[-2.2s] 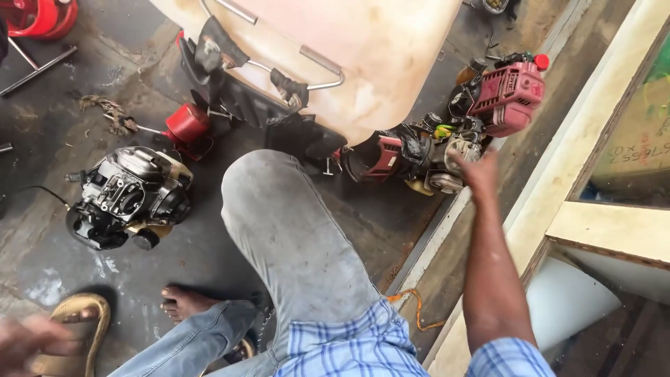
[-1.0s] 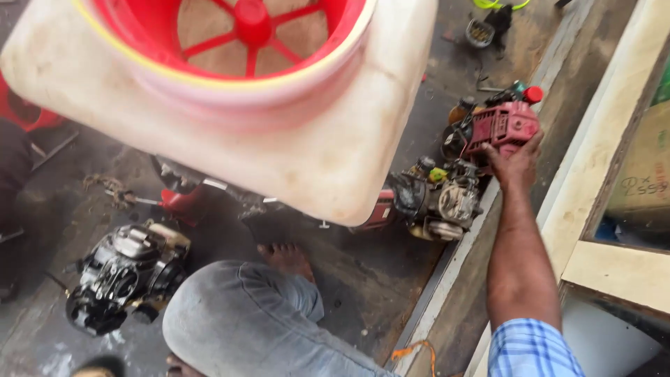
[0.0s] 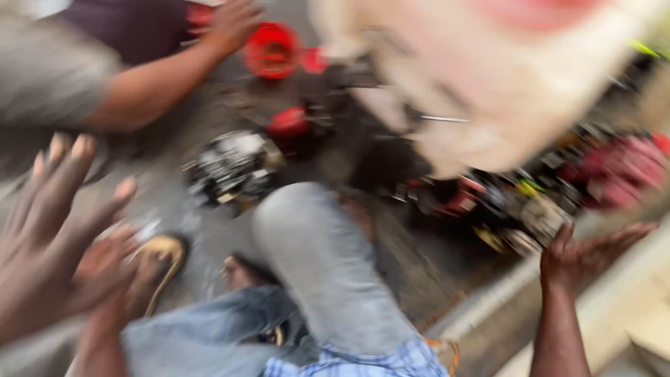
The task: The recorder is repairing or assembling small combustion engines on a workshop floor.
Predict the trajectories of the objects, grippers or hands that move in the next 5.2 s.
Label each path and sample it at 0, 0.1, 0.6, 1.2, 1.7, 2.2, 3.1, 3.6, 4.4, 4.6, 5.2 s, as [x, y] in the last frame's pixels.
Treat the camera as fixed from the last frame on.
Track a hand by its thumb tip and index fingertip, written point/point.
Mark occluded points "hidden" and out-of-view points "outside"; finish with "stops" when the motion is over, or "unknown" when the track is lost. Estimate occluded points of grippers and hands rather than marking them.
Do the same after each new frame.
black and silver small engine: [232, 170] [232, 170] [232, 170] [222, 182] [229, 183] [200, 200] [173, 208] [154, 210] [135, 221] stops
dirty beige small engine: [527, 217] [527, 217] [527, 217] [527, 217] [524, 228] [518, 245] hidden hidden [199, 243] [198, 241] [202, 224]
left hand: [128, 257]/[102, 180] [113, 265]/[81, 215] [198, 234]/[169, 215] [182, 177]/[194, 176] [194, 185]/[202, 181] [163, 202]/[172, 200] [137, 223]/[142, 223] [125, 231]/[134, 238] [134, 233]/[111, 215] [206, 259]/[183, 227] [219, 242]/[198, 226]
right hand: [564, 222]/[629, 227] [533, 232]/[584, 221] [466, 279]/[467, 270] [528, 226]/[579, 228] [520, 227]/[580, 231] [532, 243]/[587, 245] unknown

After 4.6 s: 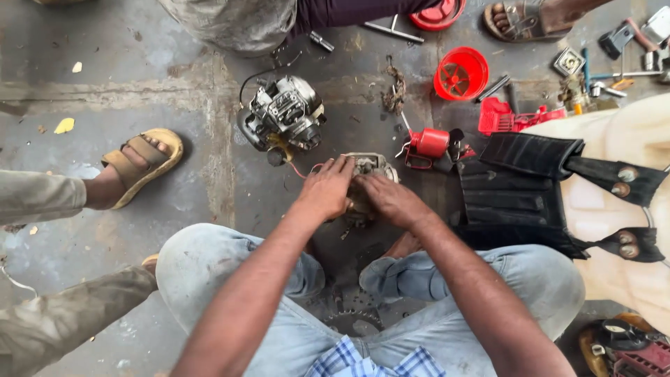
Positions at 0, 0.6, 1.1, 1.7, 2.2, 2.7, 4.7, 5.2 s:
dirty beige small engine: [359, 185] [370, 174] [366, 169] [364, 175] [379, 197] stops
left hand: [346, 203]/[350, 162] [361, 197]/[359, 171] [360, 187]/[360, 181] [360, 193]/[358, 183] [357, 205]/[364, 183] [429, 275]/[418, 238] [313, 245]/[303, 234] [256, 280]/[234, 247]
right hand: [374, 216]/[359, 177] [384, 190]/[388, 181] [387, 182]/[391, 179] [398, 189]/[406, 159] [446, 334]/[474, 288] [460, 336]/[488, 292] [382, 78]/[385, 66] [441, 109]/[443, 94]

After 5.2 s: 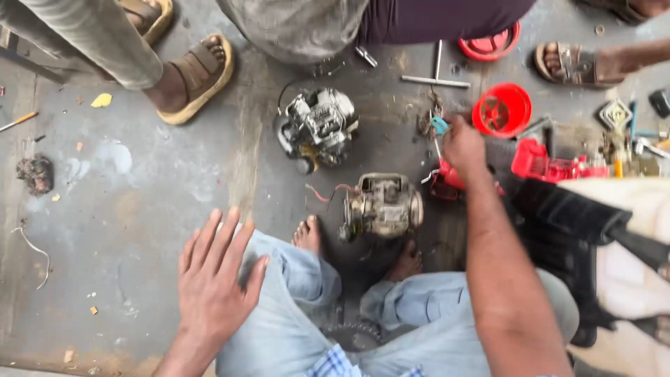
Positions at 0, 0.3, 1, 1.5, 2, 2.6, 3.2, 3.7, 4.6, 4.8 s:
dirty beige small engine: [383, 206] [383, 206] [379, 194] [371, 187] [373, 183] [374, 185] [370, 183] [367, 183] [363, 182] [367, 188]
blue T-handle wrench: [441, 126] [439, 176] [443, 200] [441, 194] [423, 190] [411, 180] [406, 171] [399, 178] [379, 200] [412, 197]
left hand: [261, 264]/[246, 229] [367, 258]/[355, 189] [390, 228]/[393, 183] [384, 217]/[383, 177] [386, 218]/[396, 186] [387, 217]/[391, 181] [387, 217]/[396, 184] [385, 216]/[394, 188] [383, 219]/[392, 194] [382, 222]/[395, 189]
right hand: [449, 133]/[451, 120] [433, 180]/[444, 178] [442, 202]/[444, 190] [438, 197]/[442, 183] [420, 196]/[423, 181] [411, 190]/[415, 171] [401, 183]/[416, 177] [383, 182]/[412, 184] [385, 207]/[380, 194] [389, 198]/[398, 180]

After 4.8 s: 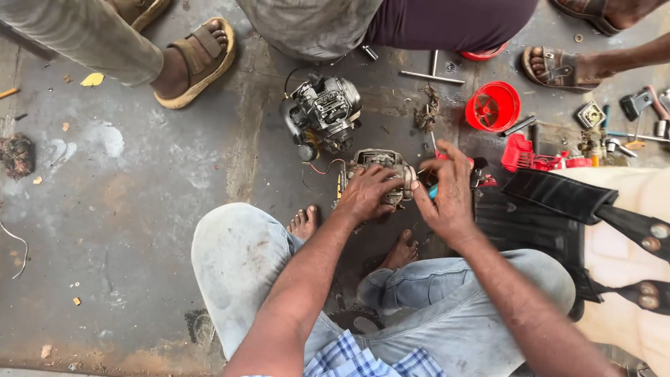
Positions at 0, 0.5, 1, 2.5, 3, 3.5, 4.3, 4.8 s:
blue T-handle wrench: [432, 191] [417, 179] [415, 189] [404, 184] [380, 189] [374, 182] hidden hidden
left hand: [389, 212]/[405, 181] [392, 210]/[405, 176] [390, 195]/[415, 183] [379, 208]/[381, 178] [383, 216]/[383, 171] [394, 207]/[387, 169] [385, 201]/[390, 174] [384, 207]/[385, 175]
right hand: [409, 191]/[421, 174] [417, 190]/[418, 171] [437, 201]/[443, 155] [402, 193]/[405, 179] [384, 195]/[385, 180] [364, 189]/[376, 182] [380, 219]/[383, 210] [375, 199]/[392, 171]

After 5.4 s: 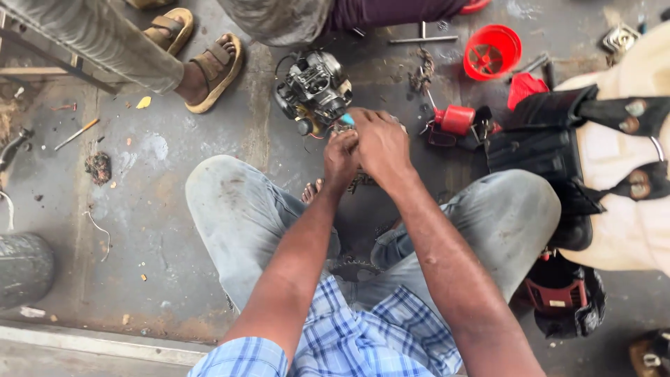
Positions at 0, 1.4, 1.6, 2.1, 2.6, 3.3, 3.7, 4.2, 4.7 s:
dirty beige small engine: [368, 152] [382, 149] [381, 150] [383, 145] [395, 150] [385, 147] [375, 150] [375, 151] [381, 151]
blue T-handle wrench: [349, 120] [356, 131] [359, 136] [363, 133] [368, 129] [357, 130] [352, 131] stops
left hand: [361, 145]/[361, 137] [361, 143]/[362, 139] [365, 144]/[362, 140] [351, 145]/[348, 139] [364, 140]/[360, 132] [359, 142]/[351, 130] [350, 153]/[350, 146] [361, 157]/[356, 145] [357, 149]/[355, 144]
right hand: [362, 138]/[361, 105] [340, 149]/[358, 126] [357, 136]/[360, 125] [351, 144]/[352, 132] [366, 120]/[376, 106] [353, 141]/[353, 125] [346, 148]/[350, 125] [354, 147]/[359, 139] [350, 144]/[362, 137]

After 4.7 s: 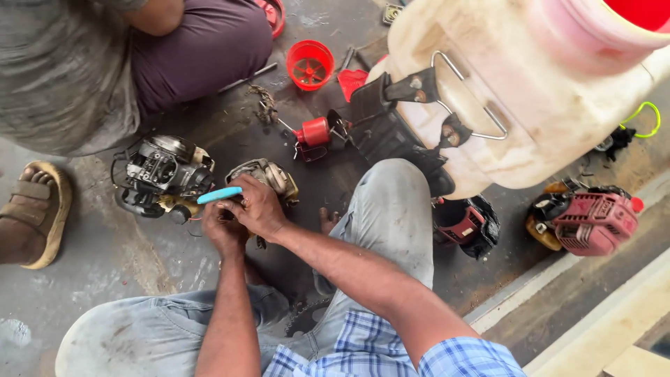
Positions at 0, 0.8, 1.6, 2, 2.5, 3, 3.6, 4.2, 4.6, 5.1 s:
dirty beige small engine: [260, 188] [268, 183] [276, 182] [281, 180] [271, 195] [265, 196] [267, 194] [259, 198] stops
blue T-handle wrench: [219, 195] [220, 197] [228, 188] [235, 189] [243, 189] [243, 189] [226, 229] [238, 190] [267, 126] [264, 164]
left hand: [236, 201]/[232, 196] [239, 197]/[237, 193] [239, 193]/[239, 188] [242, 192]/[245, 191] [255, 206]/[244, 199] [264, 204]/[252, 196] [258, 205]/[253, 194] [259, 203]/[249, 193] [250, 198]/[247, 191] [266, 197]/[266, 187]
right hand: [220, 205]/[228, 191] [231, 202]/[232, 193] [237, 199]/[236, 187] [240, 200]/[242, 190] [238, 203]/[237, 189] [246, 201]/[237, 190] [241, 222]/[226, 214] [249, 200]/[237, 195] [262, 152]/[256, 144] [265, 181]/[258, 177]

